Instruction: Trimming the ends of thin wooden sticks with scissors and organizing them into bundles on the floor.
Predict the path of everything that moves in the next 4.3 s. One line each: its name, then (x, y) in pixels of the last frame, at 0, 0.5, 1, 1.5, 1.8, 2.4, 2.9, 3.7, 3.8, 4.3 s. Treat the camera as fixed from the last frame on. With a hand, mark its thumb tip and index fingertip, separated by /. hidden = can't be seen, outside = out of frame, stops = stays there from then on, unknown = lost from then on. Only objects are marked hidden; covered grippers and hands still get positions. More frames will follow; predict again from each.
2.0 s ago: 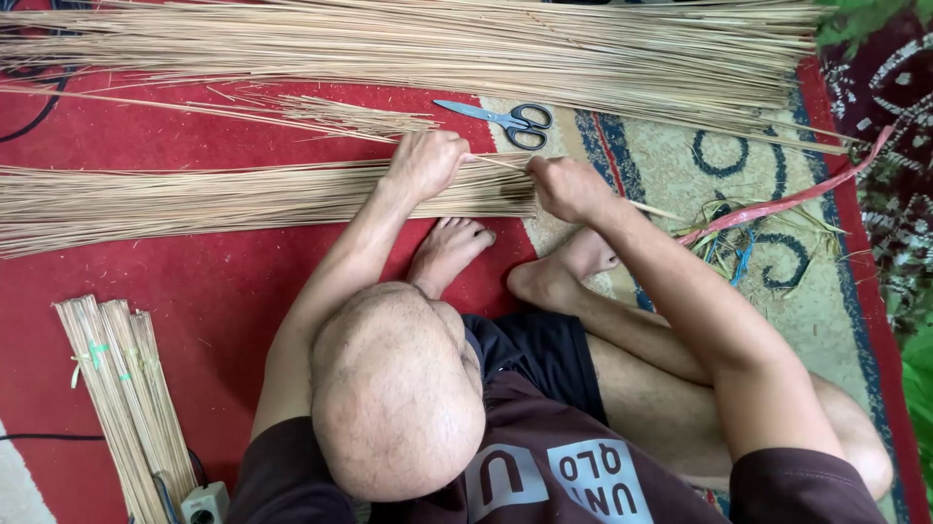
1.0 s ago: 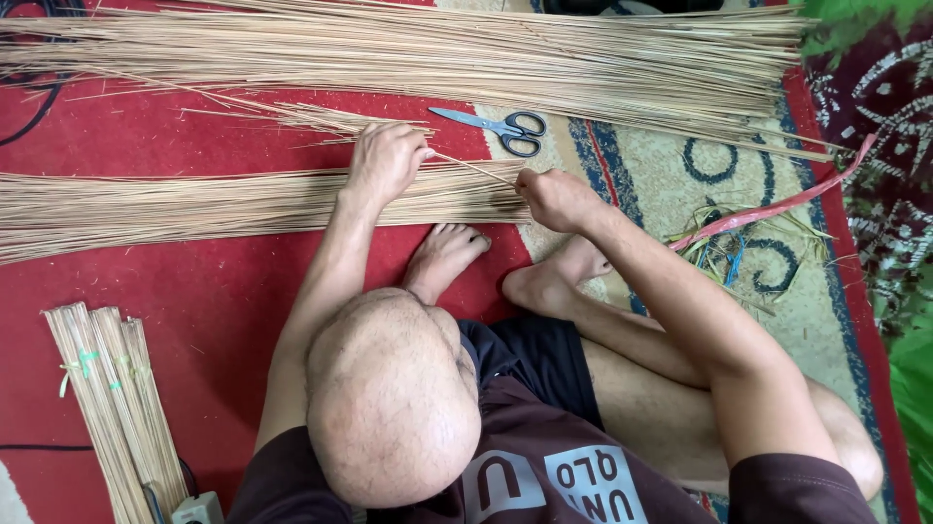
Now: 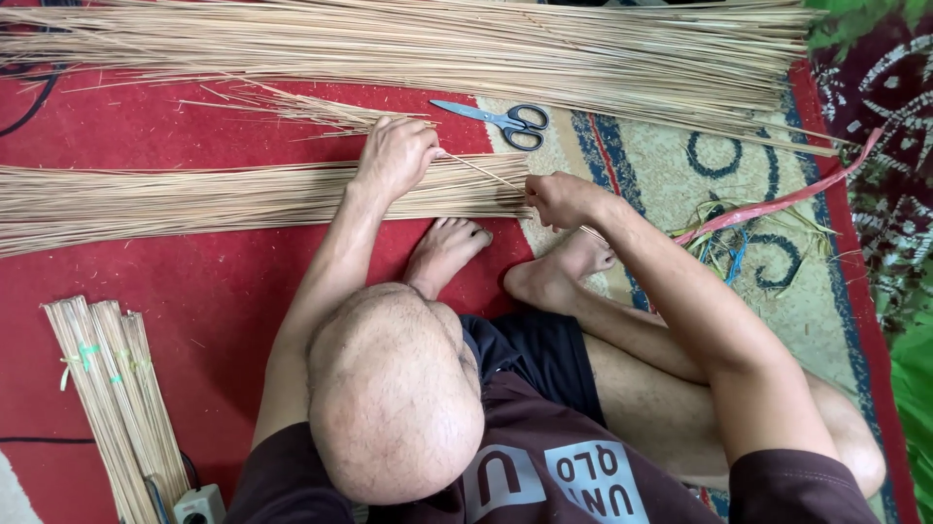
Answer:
pair of thin wooden sticks: (466, 163) (467, 161) (480, 169) (465, 160) (471, 159) (469, 166) (470, 170) (455, 177) (458, 179) (456, 187)
left hand: (438, 152)/(433, 149) (435, 149)/(431, 149) (445, 155)/(440, 152) (444, 150)/(445, 151) (415, 132)/(406, 113) (431, 129)/(432, 120) (429, 124)/(428, 119) (418, 139)/(421, 132) (419, 144)/(421, 135) (429, 143)/(432, 136)
right hand: (534, 202)/(535, 208) (528, 194)/(523, 206) (516, 188)/(510, 197) (474, 168)/(467, 179) (468, 161)/(465, 170) (468, 162)/(462, 167) (465, 165)/(460, 170) (526, 131)/(531, 116) (527, 127)/(536, 118) (496, 152)/(538, 129)

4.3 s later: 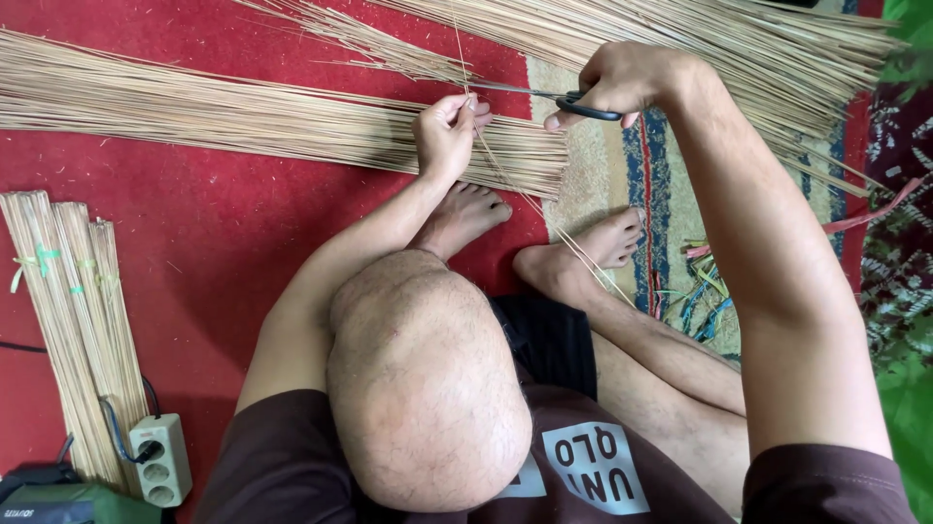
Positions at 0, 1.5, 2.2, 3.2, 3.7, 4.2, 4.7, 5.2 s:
black-handled scissors: (554, 98) (504, 100) (554, 86) stops
pair of thin wooden sticks: (493, 160) (491, 176) (493, 155) (526, 115) (505, 103) (501, 95) (473, 89) (409, 81)
left hand: (475, 107)/(480, 100) (463, 127)/(469, 122) (447, 96)/(449, 91) (440, 49)/(415, 3) (417, 82)/(428, 77) (467, 86)/(474, 91) (501, 104)/(506, 104) (458, 108)/(461, 96)
right hand: (551, 132)/(596, 117) (505, 132)/(553, 110) (598, 105)/(597, 79) (530, 115)/(523, 131) (551, 124)/(548, 135) (539, 109)/(547, 123) (536, 109)/(541, 106) (568, 118)/(567, 126)

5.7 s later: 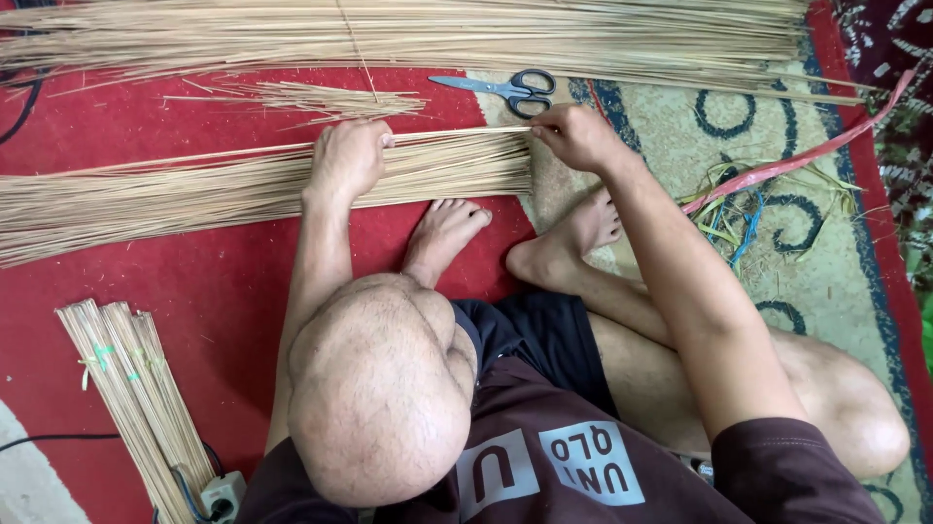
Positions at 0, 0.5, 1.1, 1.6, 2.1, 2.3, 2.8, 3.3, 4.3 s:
pair of thin wooden sticks: (299, 146) (298, 157) (294, 154) (289, 155) (284, 154) (281, 152) (277, 151) hidden hidden
short thin stick offcut: (357, 47) (357, 47) (357, 47) (357, 47) (357, 47) (357, 47) (357, 47) (342, 64) (347, 105)
left hand: (382, 143)/(385, 149) (384, 149)/(391, 149) (380, 151)/(383, 147) (384, 159)/(383, 155) (359, 145)/(357, 138) (360, 149)/(357, 140) (366, 114)/(359, 94) (363, 73)/(364, 68) (374, 100)/(363, 90)
right hand: (536, 133)/(533, 129) (532, 137)/(524, 130) (526, 136)/(519, 129) (533, 135)/(519, 128) (541, 126)/(523, 120) (536, 123)/(516, 115) (531, 115)/(516, 112) (514, 117)/(498, 115) (497, 119)/(486, 118)

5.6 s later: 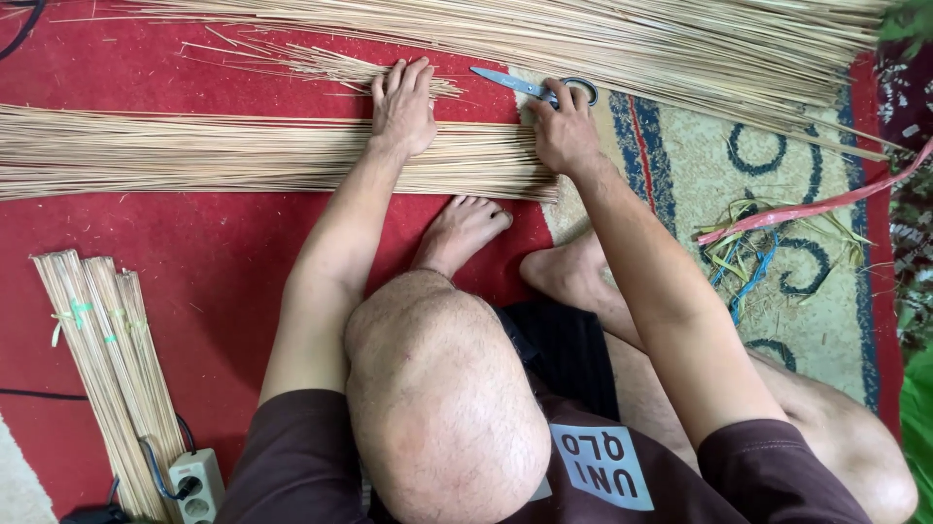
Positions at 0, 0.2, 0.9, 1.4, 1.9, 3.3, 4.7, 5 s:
pair of long thin wooden sticks: hidden hidden hidden hidden hidden (317, 37) (271, 136) (272, 125)
left hand: (423, 107)/(427, 68) (418, 111)/(424, 73) (438, 111)/(436, 71) (410, 39)/(432, 10) (433, 40)/(438, 18) (415, 65)/(419, 47) (446, 155)/(455, 138) (445, 149)/(453, 131)
right hand: (541, 123)/(531, 103) (546, 122)/(547, 111) (534, 113)/(537, 105) (534, 6)/(532, 7) (530, 1)/outside (578, 82)/(579, 80) (548, 140)/(545, 136) (550, 141)/(549, 133)

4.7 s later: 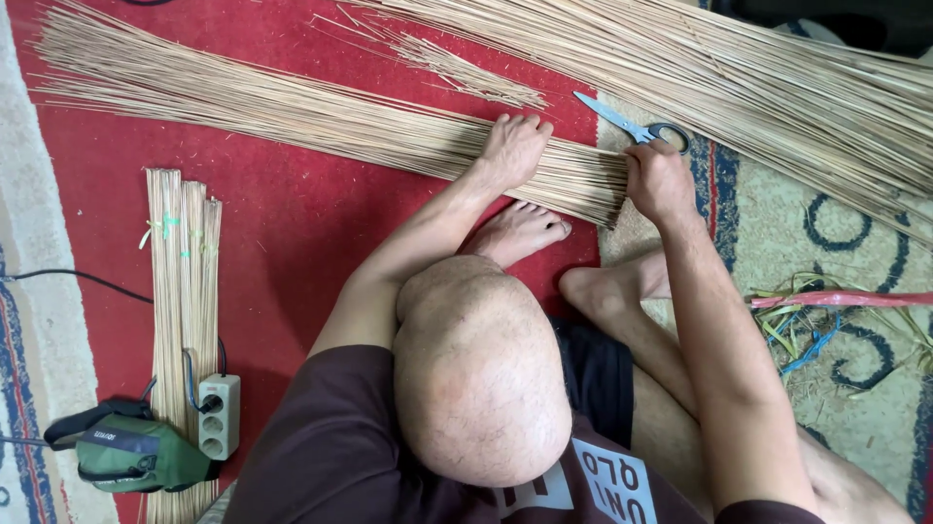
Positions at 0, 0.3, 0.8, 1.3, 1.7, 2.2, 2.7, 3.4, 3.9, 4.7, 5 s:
pair of long thin wooden sticks: (372, 96) (375, 87) (414, 85) (411, 87) (405, 67) (387, 69) (399, 64) (429, 45) (455, 100) (447, 63) (442, 74)
left hand: (524, 152)/(536, 138) (524, 146)/(537, 131) (532, 128)/(538, 123) (522, 123)/(528, 120) (512, 115)/(516, 111) (507, 122)/(517, 113) (517, 124)/(521, 106) (565, 103)/(555, 105) (564, 103)/(550, 122) (569, 110)/(568, 126) (580, 107)/(563, 123)
right hand: (632, 157)/(629, 153) (633, 159)/(633, 151) (648, 153)/(643, 150) (646, 145)/(640, 146) (631, 140)/(629, 142) (629, 151)/(627, 151) (638, 151)/(630, 150) (668, 152)/(669, 145) (687, 118)/(704, 102) (698, 146)/(716, 139) (696, 142)/(715, 134)

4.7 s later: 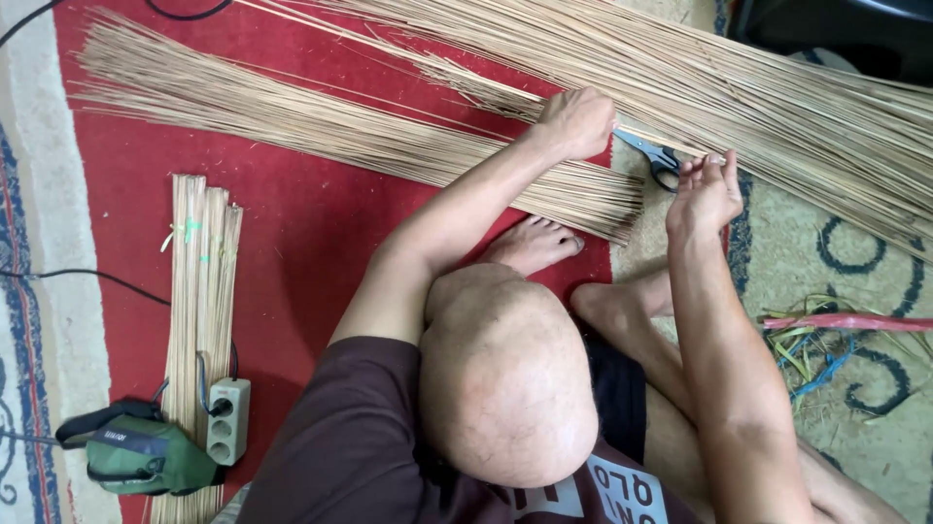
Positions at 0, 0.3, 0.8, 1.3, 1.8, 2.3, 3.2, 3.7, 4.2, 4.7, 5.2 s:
pair of long thin wooden sticks: (466, 76) (462, 86) (485, 102) (478, 105) (475, 99) (473, 84) (511, 116) (540, 120) (565, 131) (577, 136) (587, 142)
left hand: (587, 122)/(586, 137) (598, 119)/(581, 135) (594, 122)/(584, 142) (565, 129)/(585, 137) (565, 129)/(579, 136) (589, 156)/(599, 152) (588, 168)/(595, 158) (588, 168)/(590, 163) (594, 166)/(593, 162) (597, 162)/(597, 157) (593, 160)/(592, 152)
right hand: (717, 158)/(735, 151) (715, 154)/(735, 146) (711, 148)/(736, 142) (710, 147)/(735, 137) (716, 149)/(739, 143) (636, 164)/(632, 163) (658, 189)/(647, 188) (657, 198)/(649, 189) (650, 192)/(642, 186) (651, 195)/(652, 197) (655, 199)/(656, 202)

